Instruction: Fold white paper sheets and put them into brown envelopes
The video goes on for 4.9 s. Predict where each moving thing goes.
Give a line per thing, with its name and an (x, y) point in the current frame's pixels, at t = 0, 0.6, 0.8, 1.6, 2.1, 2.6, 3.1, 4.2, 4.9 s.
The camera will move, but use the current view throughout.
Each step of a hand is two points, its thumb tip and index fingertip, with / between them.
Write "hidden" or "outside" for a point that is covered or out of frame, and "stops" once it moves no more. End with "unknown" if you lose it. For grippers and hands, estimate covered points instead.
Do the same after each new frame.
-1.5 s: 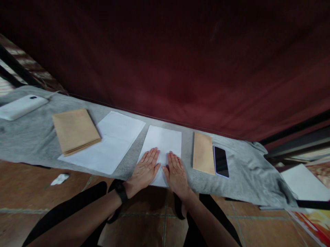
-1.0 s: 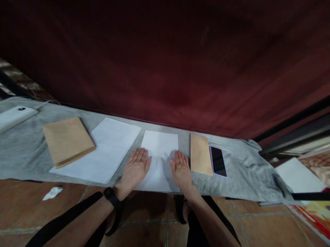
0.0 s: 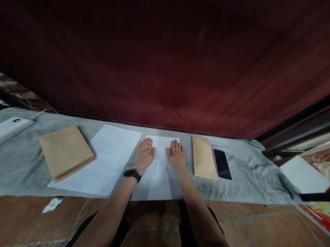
white paper sheet: (160, 165) (160, 165) (160, 165) (161, 161) (163, 152) (161, 150) (161, 154) stops
left hand: (154, 149)/(152, 140) (138, 174)/(150, 164) (143, 201)/(157, 177) (146, 172)/(146, 171) (148, 156)/(143, 162) (145, 151)/(141, 158) (144, 154)/(142, 160) (144, 154)/(141, 153) (168, 153)/(166, 145)
right hand: (168, 149)/(173, 142) (176, 167)/(174, 156) (171, 181)/(171, 164) (181, 174)/(181, 182) (181, 157)/(182, 166) (180, 153)/(179, 156) (180, 156)/(180, 158) (160, 160)/(162, 150) (162, 162)/(161, 151)

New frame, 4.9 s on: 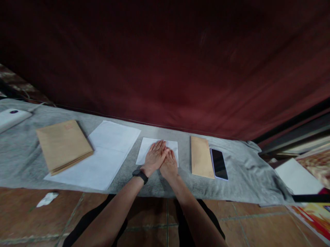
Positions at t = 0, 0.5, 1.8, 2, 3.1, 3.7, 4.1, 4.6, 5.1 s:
left hand: (166, 151)/(165, 143) (155, 150)/(153, 141) (152, 150)/(149, 141) (151, 149)/(146, 141) (154, 152)/(151, 143) (154, 152)/(152, 143) (154, 153)/(152, 143) (165, 154)/(164, 145) (158, 151)/(157, 142)
right hand: (160, 160)/(160, 149) (169, 155)/(172, 146) (163, 150)/(167, 142) (166, 150)/(170, 143) (174, 152)/(178, 145) (159, 158)/(160, 149) (164, 157)/(166, 147) stops

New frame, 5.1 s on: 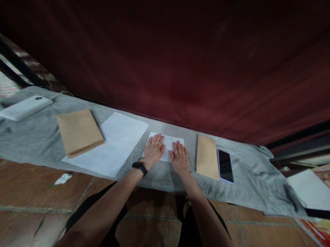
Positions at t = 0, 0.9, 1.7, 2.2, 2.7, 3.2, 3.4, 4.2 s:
white paper sheet: (166, 148) (166, 148) (173, 143) (166, 137) (163, 151) stops
left hand: (163, 146)/(163, 137) (159, 146)/(157, 136) (173, 157)/(173, 142) (161, 139)/(168, 139) (178, 159)/(183, 173) (174, 163)/(175, 151) (170, 156)/(168, 145) (161, 150)/(163, 141)
right hand: (171, 152)/(174, 144) (184, 151)/(185, 146) unknown

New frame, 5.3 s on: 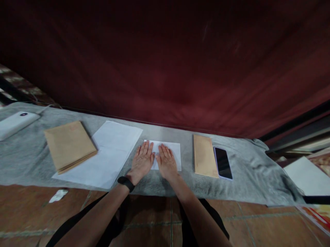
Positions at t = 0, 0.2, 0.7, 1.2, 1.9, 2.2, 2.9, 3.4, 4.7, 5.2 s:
white paper sheet: (160, 155) (160, 155) (160, 156) (161, 156) (161, 156) (162, 155) (163, 155) (162, 155) (184, 134) (163, 152)
left hand: (152, 154)/(152, 144) (153, 154)/(152, 144) (153, 154)/(152, 144) (167, 157)/(166, 147) (164, 157)/(163, 147) (161, 157)/(160, 147) (156, 156)/(156, 146) (154, 155)/(154, 146) (160, 149)/(159, 140) (158, 154)/(160, 152)
right hand: (157, 156)/(159, 147) (158, 156)/(160, 147) (162, 155)/(164, 146) (165, 158)/(164, 147) (166, 156)/(166, 147) (168, 156)/(170, 147) (175, 158)/(180, 149) (181, 157)/(182, 154) (190, 154)/(188, 148) (168, 160)/(163, 155)

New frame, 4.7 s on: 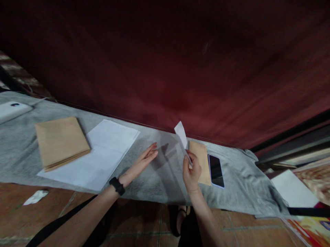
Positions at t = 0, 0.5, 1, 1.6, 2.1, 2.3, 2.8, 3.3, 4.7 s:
white paper sheet: (182, 139) (160, 156) (156, 165) stops
left hand: (156, 152)/(157, 143) (155, 157)/(157, 156) (149, 160)/(150, 158) (141, 151)/(141, 143) (163, 166)/(160, 154) (159, 164)/(156, 153) (150, 163)/(147, 151) stops
right hand: (186, 159)/(185, 154) (164, 164)/(159, 158) (167, 161)/(163, 153) (157, 165)/(159, 154) (158, 166)/(159, 155) (163, 163)/(163, 154) (170, 164)/(173, 154) (163, 163)/(164, 153) (167, 164)/(168, 154)

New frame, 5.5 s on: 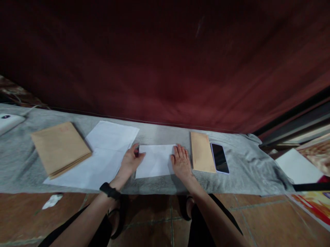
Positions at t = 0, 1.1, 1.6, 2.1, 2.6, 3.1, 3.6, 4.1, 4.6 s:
white paper sheet: (157, 161) (162, 150) (157, 160) (157, 159) (159, 159) (159, 159) (162, 157) (170, 142) (161, 166)
right hand: (173, 156)/(175, 147) (179, 150)/(178, 147) (170, 153)/(168, 147) (163, 158)/(163, 148) (165, 159)/(164, 149) (174, 155)/(175, 147) (176, 155)/(177, 156) (177, 162)/(173, 161) (173, 186)/(162, 180)

